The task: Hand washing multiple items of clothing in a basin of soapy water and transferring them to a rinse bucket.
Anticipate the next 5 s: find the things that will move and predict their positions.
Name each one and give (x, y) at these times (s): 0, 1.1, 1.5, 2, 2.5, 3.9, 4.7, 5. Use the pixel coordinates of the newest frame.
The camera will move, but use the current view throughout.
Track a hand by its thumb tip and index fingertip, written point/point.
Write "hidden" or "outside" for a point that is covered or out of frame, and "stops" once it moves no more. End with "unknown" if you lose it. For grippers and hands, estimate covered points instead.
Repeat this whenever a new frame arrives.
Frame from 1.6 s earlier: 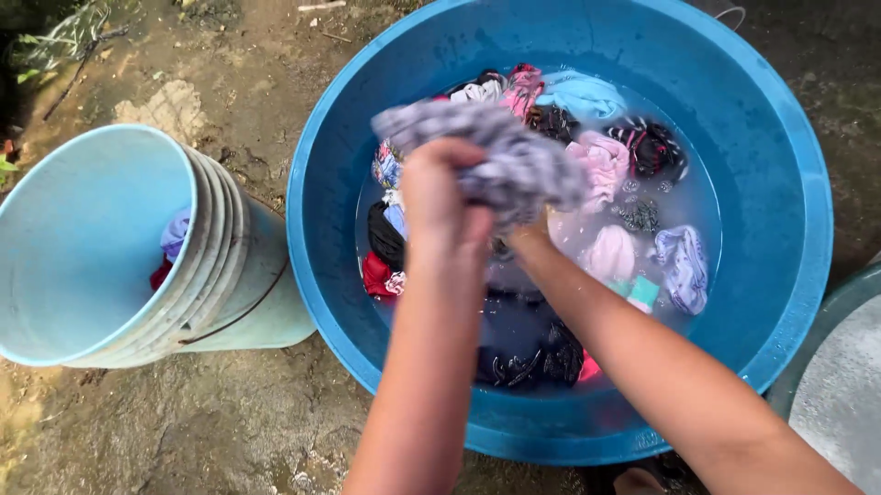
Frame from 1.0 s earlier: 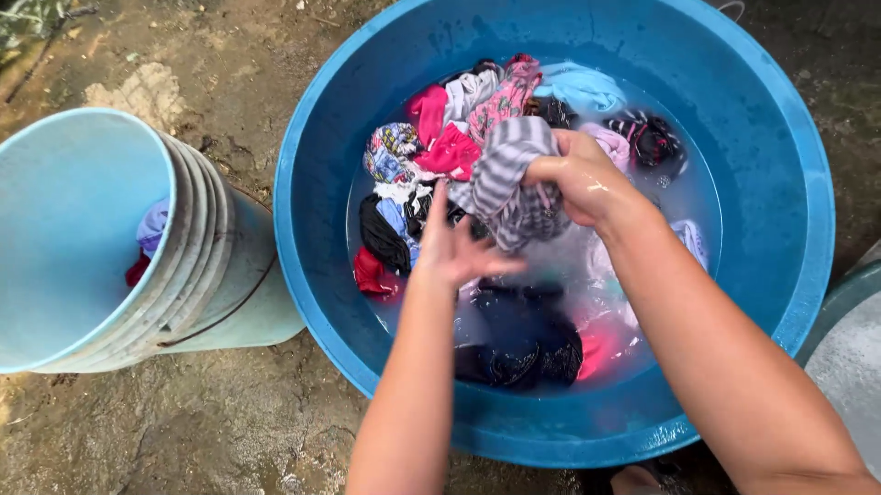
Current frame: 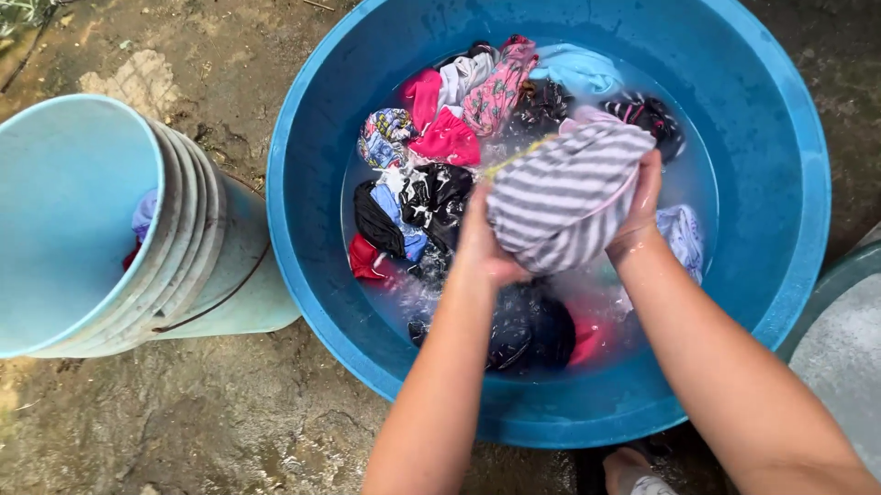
gray and white striped garment: (564, 193) (593, 310) (548, 187) (558, 232) (503, 299) (115, 268) stops
black garment: (438, 195) (438, 195) (438, 195) (438, 195) (438, 195) (501, 224) (496, 253) (452, 176)
left hand: (488, 180)/(540, 179) (594, 312)/(593, 285) (517, 161)/(495, 153) (605, 309)/(605, 280) (568, 343)/(572, 328) (485, 249)/(489, 199) (482, 253)/(480, 253) (411, 148)/(412, 137)
right hand: (648, 139)/(587, 122) (553, 253)/(534, 249) (628, 160)/(548, 162) (511, 230)/(492, 225) (480, 271)/(495, 265) (549, 244)/(560, 232) (509, 275)/(519, 247) (469, 206)/(472, 188)

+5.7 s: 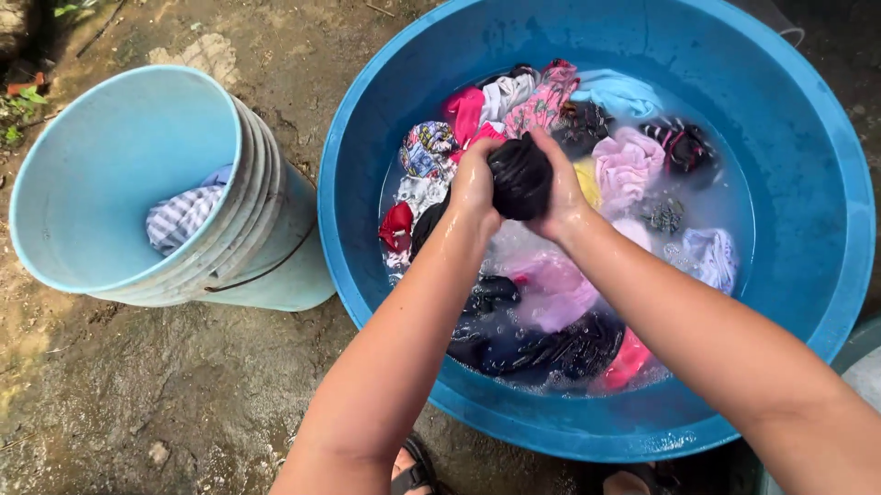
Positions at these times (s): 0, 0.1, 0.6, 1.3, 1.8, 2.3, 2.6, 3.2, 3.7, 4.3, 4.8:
black garment: (519, 176) (518, 172) (565, 253) (334, 186) (144, 131) (189, 190) stops
light pink garment: (553, 292) (553, 292) (553, 292) (553, 292) (553, 292) (553, 292) (553, 292) (551, 308) (573, 272) (573, 272) (573, 224)
small black garment: hidden hidden hidden hidden hidden (504, 258) (547, 217) (526, 201) stops
left hand: (493, 139)/(505, 146) (491, 136)/(498, 141) (575, 252)/(565, 244) (586, 316)/(595, 307) (88, 106)/(117, 136) (479, 272)/(478, 266) (531, 306)/(498, 262) (484, 262)/(479, 252) (513, 262)/(512, 268) (548, 297)/(543, 247) (496, 206)/(500, 216)
right hand: (534, 128)/(512, 141) (538, 131)/(512, 144) (515, 223)/(508, 228) (489, 275)/(499, 275) (469, 201)/(457, 189) (532, 211)/(532, 213) (576, 224)/(573, 215) (553, 311)/(536, 294) (563, 221)/(559, 220) (565, 281)/(563, 241) (586, 198)/(588, 205)

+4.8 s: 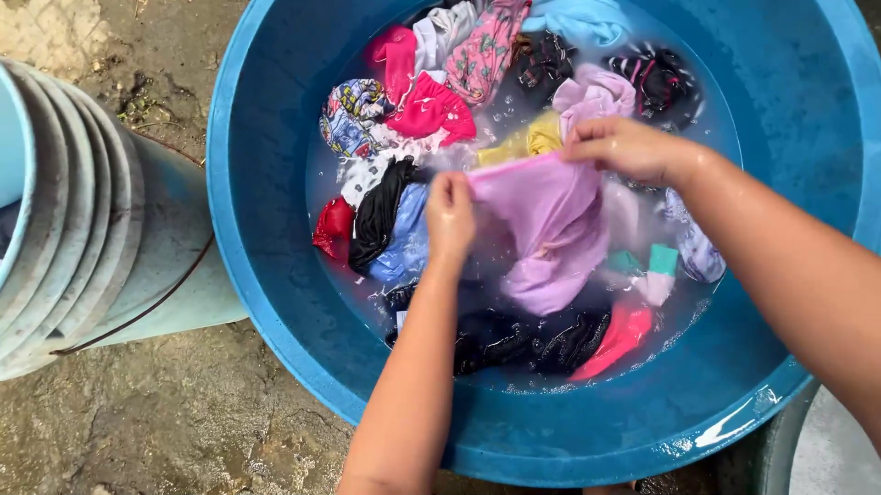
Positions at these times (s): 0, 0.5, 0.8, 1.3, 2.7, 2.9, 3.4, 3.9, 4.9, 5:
light pink garment: (548, 223) (482, 223) (487, 206) (521, 245) (533, 201) (536, 228) (565, 226) (521, 247) (552, 227) (544, 212)
left hand: (461, 178)/(468, 188) (318, 192)/(326, 191) (322, 185)/(332, 186) (501, 252)/(473, 241) (496, 101)/(494, 85) (481, 174)/(487, 160) (404, 283)/(404, 276) (491, 273)/(493, 228) (422, 211)/(429, 197) (457, 167)/(458, 131)
right hand: (567, 158)/(569, 165) (539, 192)/(552, 179) (548, 144)/(551, 152) (557, 238)/(563, 210) (551, 125)/(530, 137) (564, 148)/(548, 154) (670, 134)/(669, 132) (524, 246)/(535, 222) (648, 132)/(624, 113) (627, 83)/(610, 60)

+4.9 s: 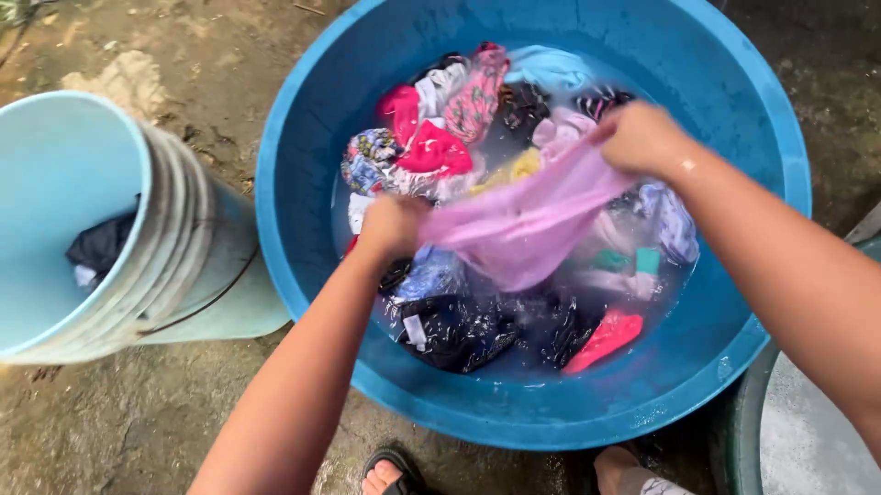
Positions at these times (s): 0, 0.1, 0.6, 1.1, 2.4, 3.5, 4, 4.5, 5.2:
light pink garment: (530, 220) (519, 195) (475, 118) (475, 164) (523, 173) hidden (18, 231) (86, 278) (86, 278)
dark navy garment: (461, 330) (461, 330) (461, 330) (461, 330) (461, 330) (461, 330) (461, 330) (497, 317) (520, 298)
left hand: (423, 225)/(429, 214) (452, 183)/(451, 154) outside/(427, 18) (425, 141)/(451, 170) (515, 141)/(510, 141) (530, 320)/(527, 314) (152, 158)/(61, 142) (503, 292)/(499, 270) (510, 261)/(501, 262)
right hand: (611, 150)/(590, 137) (584, 109)/(570, 92) (467, 229)/(474, 192) (458, 161)/(451, 131) (519, 125)/(493, 140) (464, 272)/(468, 268) (477, 275)/(479, 270) (519, 266)/(511, 256) (542, 295)/(534, 262)

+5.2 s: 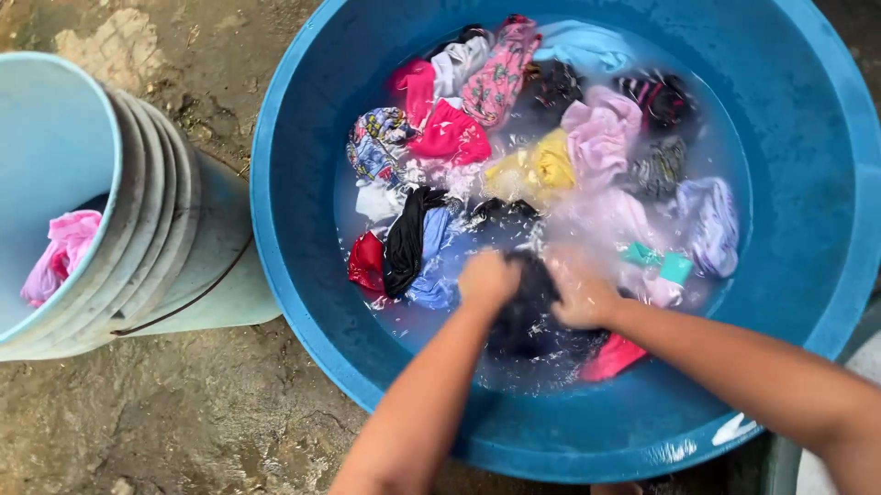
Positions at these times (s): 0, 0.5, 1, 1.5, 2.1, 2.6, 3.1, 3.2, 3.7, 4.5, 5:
dark navy garment: (527, 302) (494, 184) (500, 177) (556, 194) (509, 296) (499, 282) (113, 121) (101, 209) stops
coral pink garment: (614, 356) (614, 356) (614, 356) (614, 356) (614, 356) (614, 356) (614, 356) (614, 356) (556, 312) (551, 261) (563, 203)
left hand: (518, 261)/(508, 261) (400, 96)/(415, 109) (458, 153)/(494, 140) (526, 163)/(521, 168) (573, 357)/(576, 347) (503, 338)/(503, 328) (146, 184)/(73, 143) (223, 185)/(178, 124) (534, 295)/(532, 282) (518, 250)/(506, 251) (508, 248)/(488, 221)
right hand: (549, 297)/(543, 262) (531, 201)/(528, 196) (524, 148)/(492, 142) (571, 130)/(522, 159) (477, 295)/(486, 298) (428, 246)/(438, 246) (466, 221)/(471, 217) (529, 269)/(533, 265) (546, 269)/(546, 260) (580, 240)/(575, 233) (536, 254)/(530, 232)

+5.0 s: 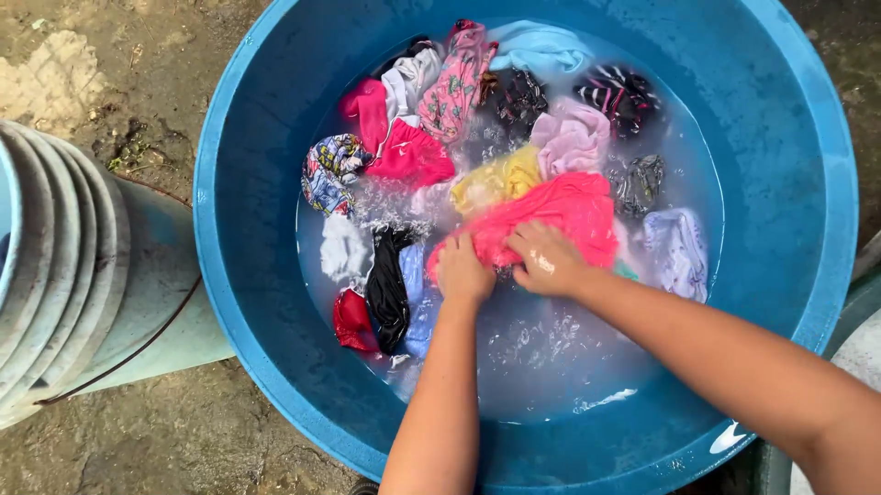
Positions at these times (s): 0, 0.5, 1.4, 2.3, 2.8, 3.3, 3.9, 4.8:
coral pink garment: (540, 223) (523, 236) (537, 239) (528, 257) (523, 273) (506, 237) (369, 198) (392, 160)
pale pink and teal garment: (622, 261) (622, 261) (622, 261) (622, 261) (622, 261) (622, 339) (557, 322) (531, 276)
left hand: (490, 262)/(467, 234) (440, 231)/(431, 231) (481, 257)/(464, 245) (482, 279)/(470, 257) (465, 269)/(443, 249) (469, 110)/(469, 94) (189, 135)/(203, 144) (358, 81)/(385, 106)
right hand: (519, 268)/(512, 246) (572, 221)/(573, 225) (556, 258)/(573, 251) (560, 266)/(541, 233) (589, 281)/(548, 239) (539, 214)/(529, 165) (424, 147)/(421, 128) (458, 65)/(447, 76)

